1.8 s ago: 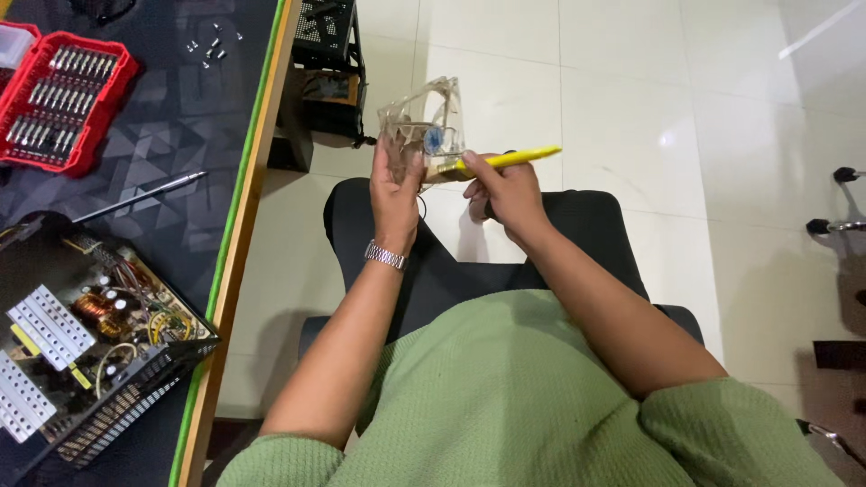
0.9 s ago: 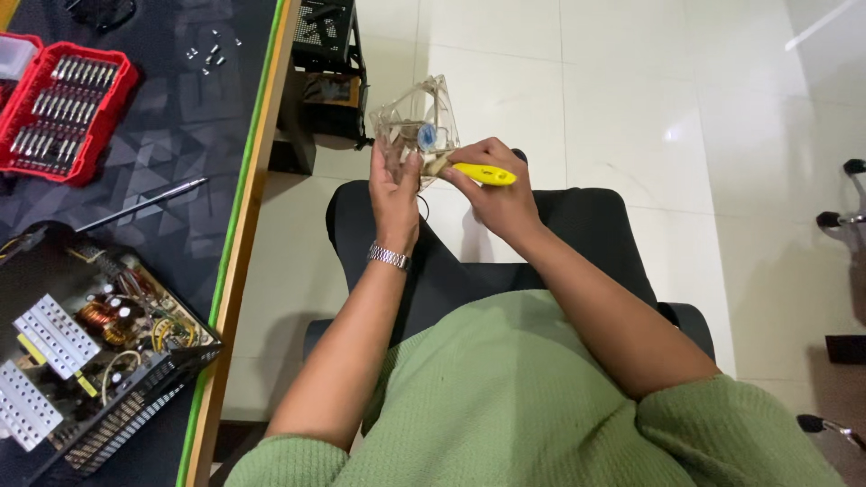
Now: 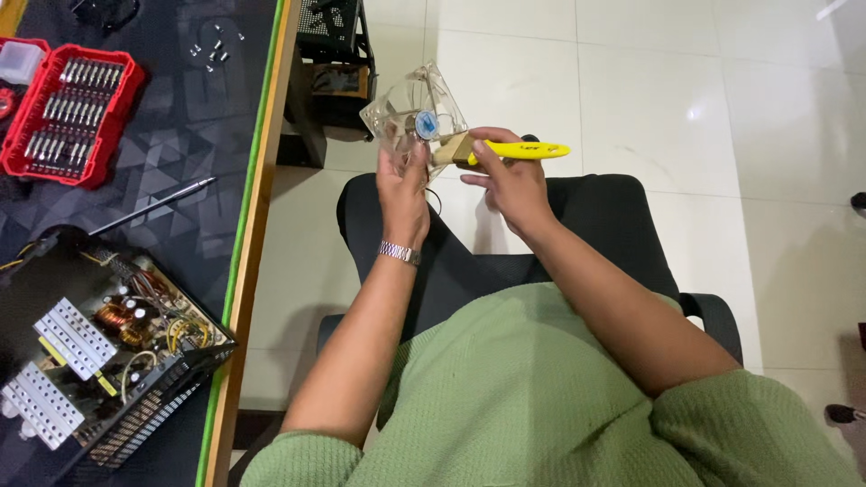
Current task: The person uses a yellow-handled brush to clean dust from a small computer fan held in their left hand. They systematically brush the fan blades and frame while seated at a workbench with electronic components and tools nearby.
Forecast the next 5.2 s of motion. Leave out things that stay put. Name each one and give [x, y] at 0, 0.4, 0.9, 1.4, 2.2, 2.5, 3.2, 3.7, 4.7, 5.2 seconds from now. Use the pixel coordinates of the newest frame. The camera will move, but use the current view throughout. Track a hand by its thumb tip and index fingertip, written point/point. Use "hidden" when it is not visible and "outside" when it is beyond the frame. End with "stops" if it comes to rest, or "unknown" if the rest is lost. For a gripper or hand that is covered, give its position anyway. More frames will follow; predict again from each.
clear plastic computer fan: [417, 120] [435, 118] [455, 133] stops
yellow-handled brush: [501, 150] [513, 136] [526, 141] [525, 147] [541, 130] [544, 133] [529, 146] [535, 142] [558, 126] [546, 133]
left hand: [420, 147]/[391, 125] [429, 153]/[424, 146] [466, 177]/[447, 153] [463, 184]/[454, 166] [466, 177]/[452, 155] [464, 181]/[453, 163] stops
right hand: [479, 145]/[473, 135] [485, 134]/[484, 118] [495, 151]/[493, 137] [504, 157]/[499, 134] [514, 138]/[511, 120] [514, 146]/[513, 126] [503, 159]/[500, 136] [509, 155]/[508, 136] [529, 135]/[528, 113] [514, 144]/[514, 124]

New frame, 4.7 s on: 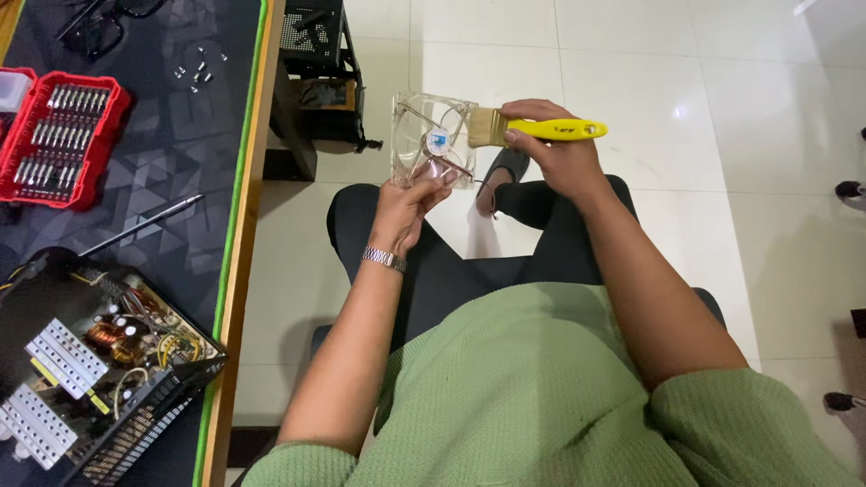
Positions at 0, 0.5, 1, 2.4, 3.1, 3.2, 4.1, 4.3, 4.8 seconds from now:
clear plastic computer fan: [434, 139] [439, 144] [436, 142] [419, 137] [404, 123] [405, 121] [442, 131] [439, 129] [434, 126]
yellow-handled brush: [534, 129] [523, 136] [511, 150] [529, 130] [499, 150] [501, 148] [539, 124] [538, 124] [532, 128]
left hand: [443, 183]/[433, 166] [443, 187]/[434, 173] [443, 188]/[436, 172] [436, 179]/[425, 167] [422, 164]/[414, 148] [425, 165]/[412, 143] [464, 190]/[453, 180] [461, 187]/[449, 177] [458, 180]/[447, 181]
right hand: [507, 139]/[505, 118] [493, 149]/[492, 129] [483, 158]/[477, 138] [499, 138]/[497, 127] [493, 140]/[476, 137] [497, 138]/[478, 133] [528, 120]/[512, 119] [517, 119]/[504, 119] [524, 118]/[515, 119]

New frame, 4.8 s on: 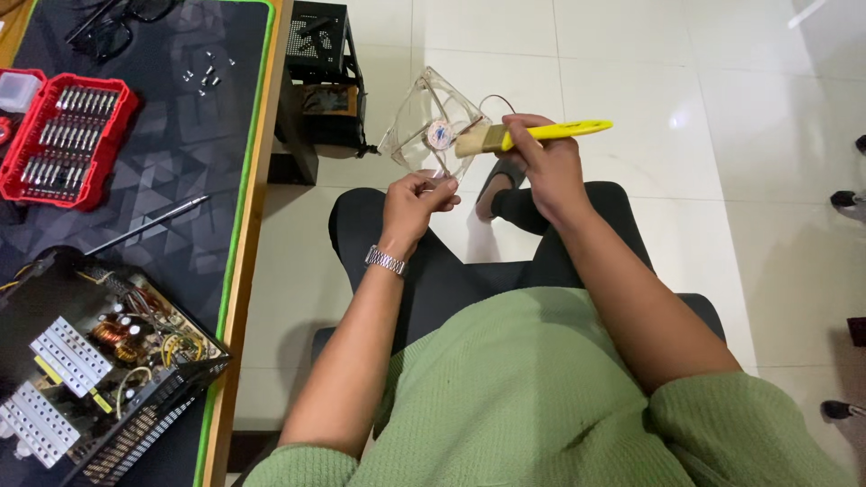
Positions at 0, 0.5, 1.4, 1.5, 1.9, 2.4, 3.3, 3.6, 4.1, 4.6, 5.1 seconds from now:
clear plastic computer fan: [434, 131] [425, 123] [424, 119] [425, 117] [435, 120] [429, 118] [427, 117] [422, 117] [418, 118] [411, 124] [425, 117]
yellow-handled brush: [530, 134] [500, 161] [504, 155] [506, 154] [501, 155] [493, 158] [495, 150] [499, 151] [500, 152] [487, 167] [498, 152]
left hand: [457, 185]/[447, 186] [444, 181]/[432, 180] [442, 174]/[433, 177] [443, 174]/[434, 176] [446, 179]/[437, 182] [442, 175]/[432, 178] stops
right hand: [523, 124]/[514, 125] [473, 166]/[473, 150] [476, 164]/[474, 146] [481, 158]/[479, 143] [475, 165]/[478, 142] [467, 166]/[472, 148] [470, 161]/[474, 141] [469, 163]/[472, 146] [474, 163]/[476, 142] [461, 170]/[462, 152] [465, 163]/[466, 147]

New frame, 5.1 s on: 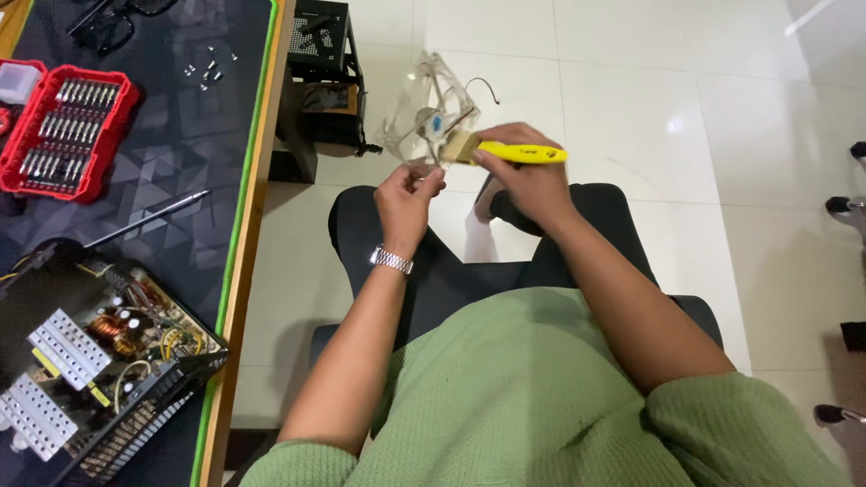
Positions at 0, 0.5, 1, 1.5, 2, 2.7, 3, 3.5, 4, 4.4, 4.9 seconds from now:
clear plastic computer fan: [429, 116] [435, 118] [443, 118] [442, 117] [438, 116] [423, 112] [428, 111] [439, 116] [447, 117] [442, 117] [439, 116]
yellow-handled brush: [503, 152] [504, 155] [501, 152] [502, 151] [498, 149] [510, 143] [523, 136] [523, 139] [503, 141] [509, 138] [494, 149]
right hand: [470, 162]/[471, 147] [473, 164]/[475, 144] [471, 163]/[477, 146] [474, 162]/[482, 142] [475, 161]/[482, 142] [476, 156]/[484, 139] [491, 145]/[504, 127] [491, 136]/[504, 126] [478, 143]/[489, 133] [479, 134]/[492, 126] [471, 146]/[479, 137]

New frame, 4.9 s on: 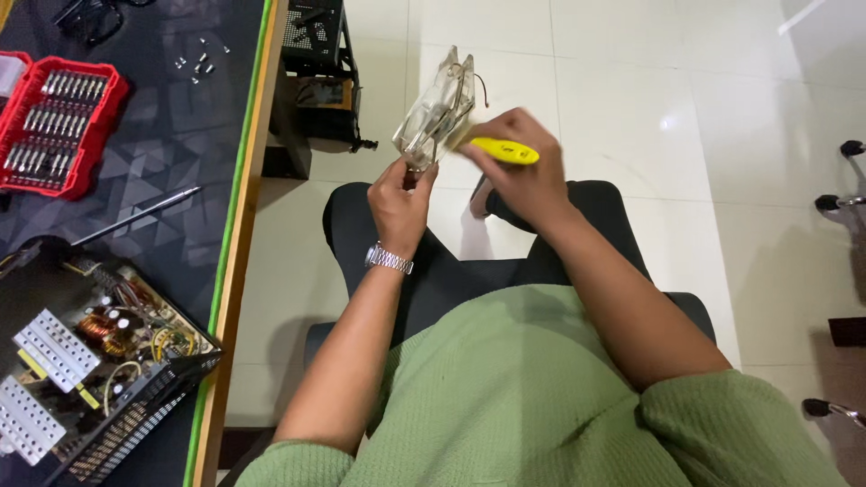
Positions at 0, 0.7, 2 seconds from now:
clear plastic computer fan: [436, 112] [427, 112] [451, 140]
yellow-handled brush: [492, 146] [486, 146] [522, 128]
left hand: [437, 168]/[424, 162] [433, 167]/[423, 173] [442, 178]/[412, 139]
right hand: [469, 143]/[477, 134] [467, 150]/[470, 141] [484, 153]/[496, 135]

